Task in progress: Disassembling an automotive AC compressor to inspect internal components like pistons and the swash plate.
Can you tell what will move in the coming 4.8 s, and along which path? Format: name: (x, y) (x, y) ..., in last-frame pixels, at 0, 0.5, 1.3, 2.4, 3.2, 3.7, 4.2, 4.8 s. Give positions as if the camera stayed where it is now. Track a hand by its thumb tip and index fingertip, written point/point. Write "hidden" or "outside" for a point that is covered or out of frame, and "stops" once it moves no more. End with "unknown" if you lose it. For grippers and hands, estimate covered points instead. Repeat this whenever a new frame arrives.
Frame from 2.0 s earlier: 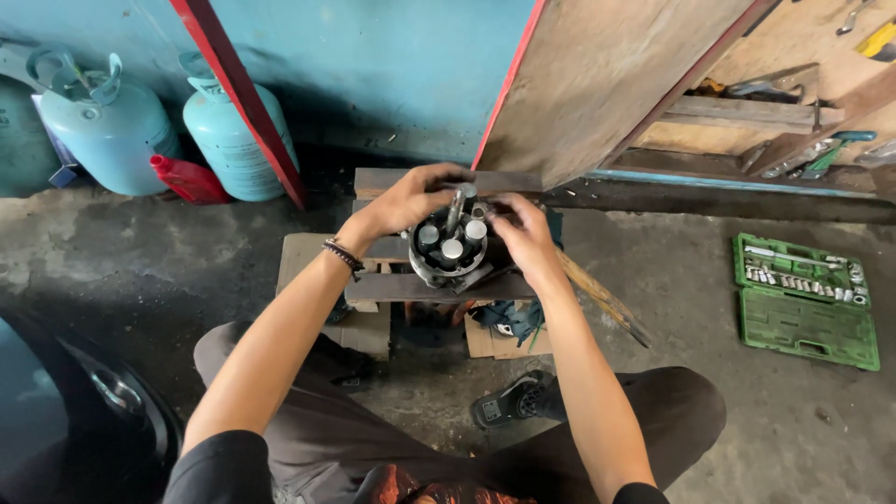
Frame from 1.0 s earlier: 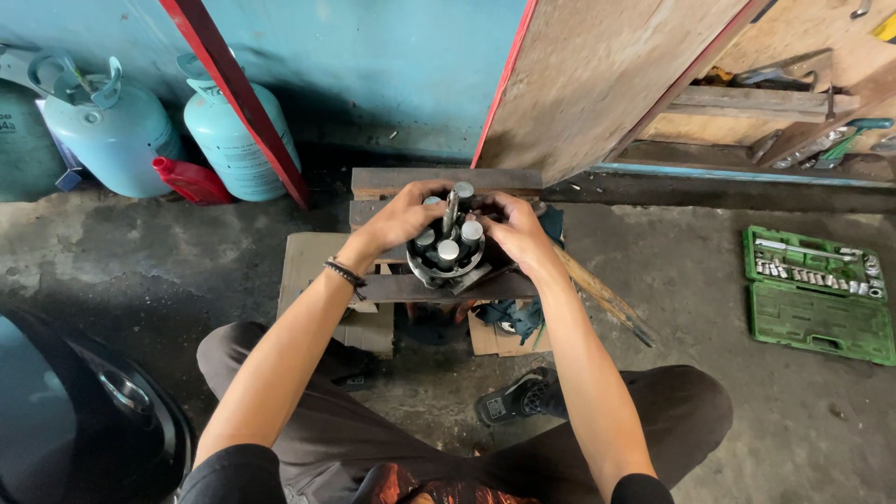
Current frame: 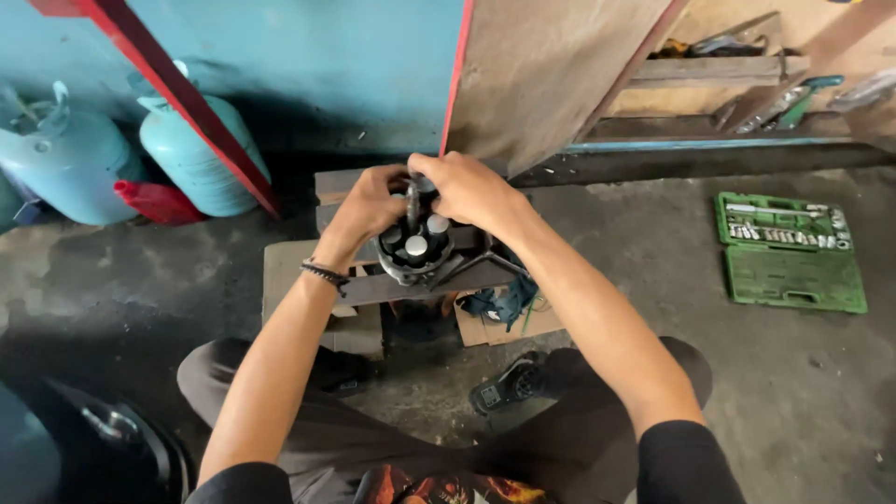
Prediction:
right hand: (439, 209)/(411, 174) (445, 205)/(433, 186) (447, 206)/(432, 180) (443, 206)/(435, 186) (454, 209)/(444, 194) (451, 208)/(446, 197) (459, 206)/(446, 198) (462, 212)/(442, 197)

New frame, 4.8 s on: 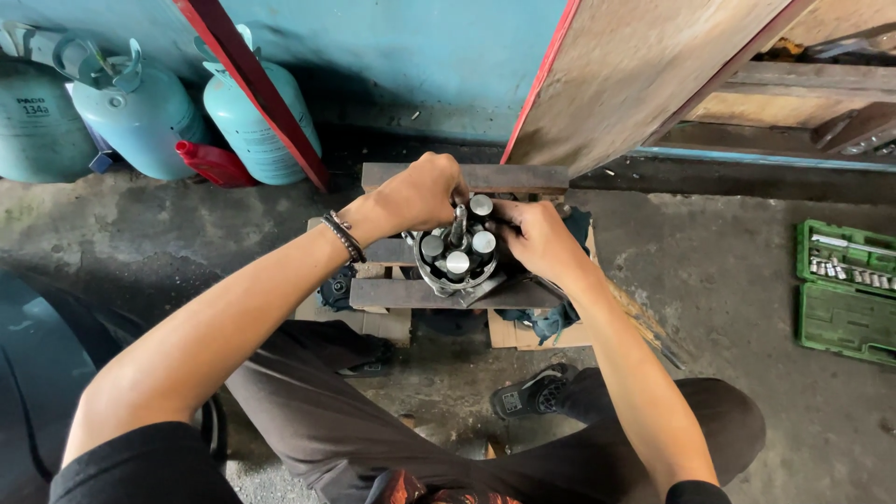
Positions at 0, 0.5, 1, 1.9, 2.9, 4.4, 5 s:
left hand: (453, 206)/(461, 209) (451, 204)/(465, 206) (453, 211)/(458, 209) (476, 212)/(480, 196) (460, 222)/(473, 196) (472, 212)/(473, 200) (466, 217)/(472, 201)

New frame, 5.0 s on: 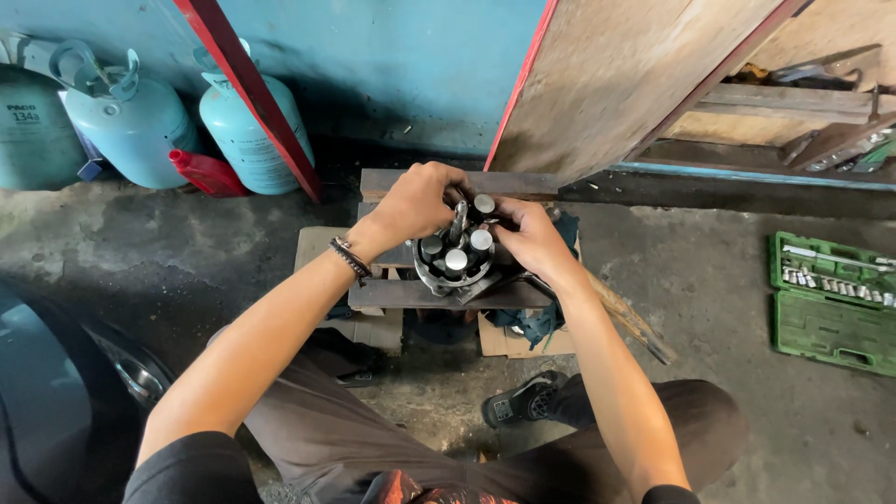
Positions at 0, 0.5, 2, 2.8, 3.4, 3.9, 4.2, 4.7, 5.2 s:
left hand: (460, 217)/(465, 202) (451, 217)/(462, 204) (454, 207)/(458, 205) (463, 215)/(458, 208) (421, 195)/(439, 190) (407, 240)/(412, 200) (398, 234)/(406, 201) (396, 232)/(404, 198) (426, 255)/(412, 201)
right hand: (483, 228)/(474, 210) (491, 230)/(476, 206) (497, 234)/(489, 205) (511, 241)/(503, 213) (520, 254)/(515, 206) (498, 268)/(502, 219) (494, 228)/(481, 204) (487, 212)/(491, 198) (508, 227)/(507, 216)

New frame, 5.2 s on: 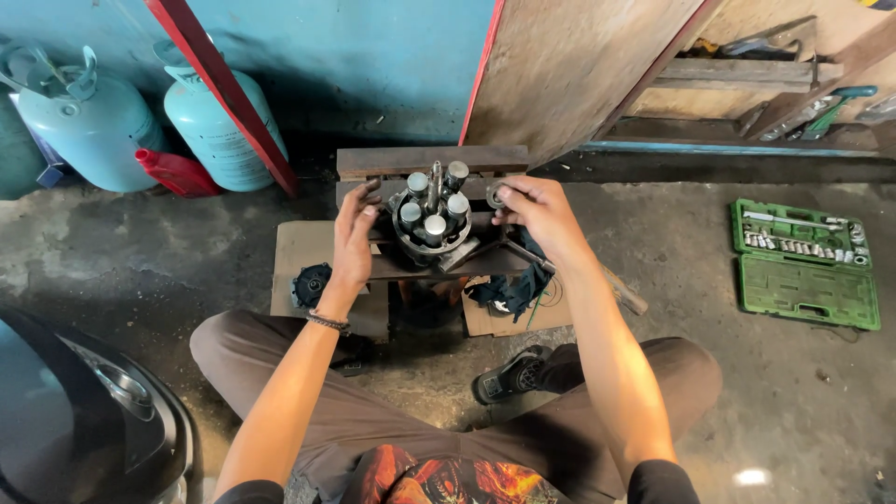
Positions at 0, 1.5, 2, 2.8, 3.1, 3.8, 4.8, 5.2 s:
AC compressor body with pistons and shaft: (433, 220) (439, 223) (438, 225) (435, 226) (429, 227) (426, 240) (444, 298) (452, 306)
left hand: (407, 228)/(391, 177) (463, 268)/(404, 178) (448, 270)/(397, 197) (448, 274)/(390, 200) (450, 277)/(396, 203) (445, 296)/(389, 212) (427, 315)/(405, 255) (439, 323)/(411, 262)
right hand: (486, 199)/(485, 189) (485, 226)/(491, 243) (473, 222)/(486, 237) (475, 222)/(472, 235) (477, 223)/(473, 240) (467, 233)/(470, 243) (486, 297)/(491, 311) (493, 297)/(505, 315)

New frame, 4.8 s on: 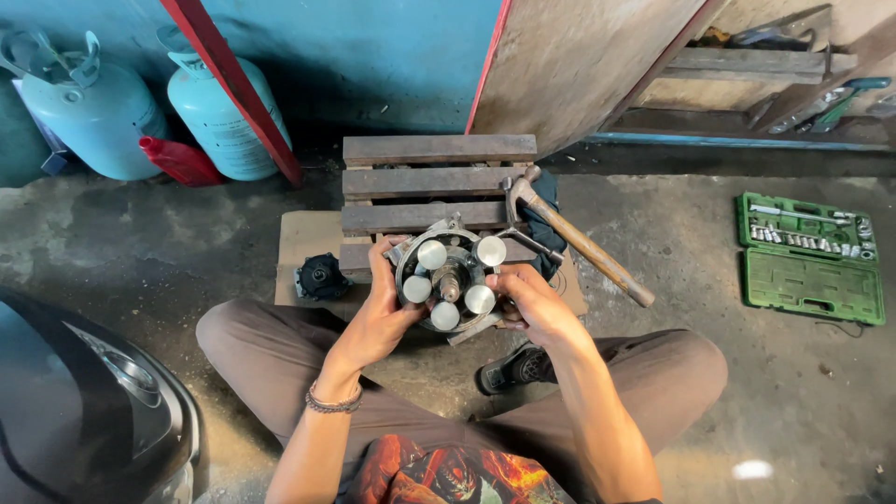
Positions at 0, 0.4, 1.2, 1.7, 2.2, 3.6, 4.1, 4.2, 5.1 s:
AC compressor body with pistons and shaft: (447, 280) (455, 289) (466, 295) (467, 291) (463, 292) (456, 289) (442, 289) (439, 287) (438, 269)
left hand: (430, 297)/(407, 237) (442, 305)/(414, 244) (452, 312)/(422, 252) (460, 310)/(427, 241) (453, 308)/(429, 246) (440, 287)/(422, 244) (436, 271)/(416, 243) (439, 271)/(415, 244) (419, 237)/(410, 228)
right hand: (489, 281)/(494, 295) (496, 281)/(507, 299) (511, 296)/(505, 288) (511, 288)/(504, 288) (506, 290)/(513, 299) (493, 280)/(498, 286) (472, 290)/(485, 305) (469, 290)/(482, 306) (487, 236)/(475, 253)

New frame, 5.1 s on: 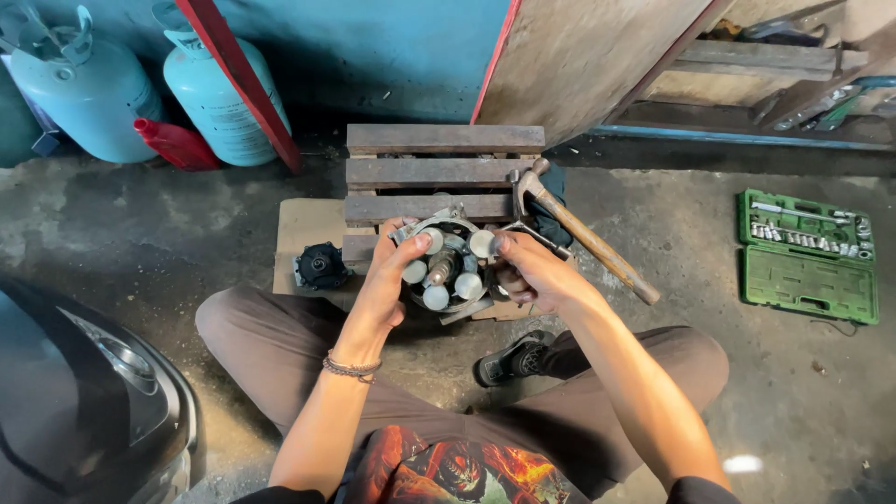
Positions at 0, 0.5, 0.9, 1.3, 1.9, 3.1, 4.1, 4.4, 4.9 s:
AC compressor body with pistons and shaft: (444, 266) (438, 238) (439, 222) (437, 218) (439, 214) (457, 214) stops
claw hammer with wooden handle: (580, 232) (580, 232) (580, 232) (580, 232) (580, 232) (573, 228) (554, 257) (527, 276) (539, 265)
left hand: (427, 233)/(416, 223) (432, 194)/(418, 203) (432, 173)/(410, 188) (443, 159)/(403, 173) (434, 172)/(408, 168) (486, 214)/(498, 175) (485, 172)/(494, 178) stops
right hand: (495, 234)/(481, 250) (475, 204)/(495, 232) (477, 184)/(497, 221) (475, 184)/(492, 218) (481, 175)/(484, 217) (560, 248)/(581, 228) (550, 236)/(534, 251) (522, 249)/(511, 267) (545, 238)/(528, 251)

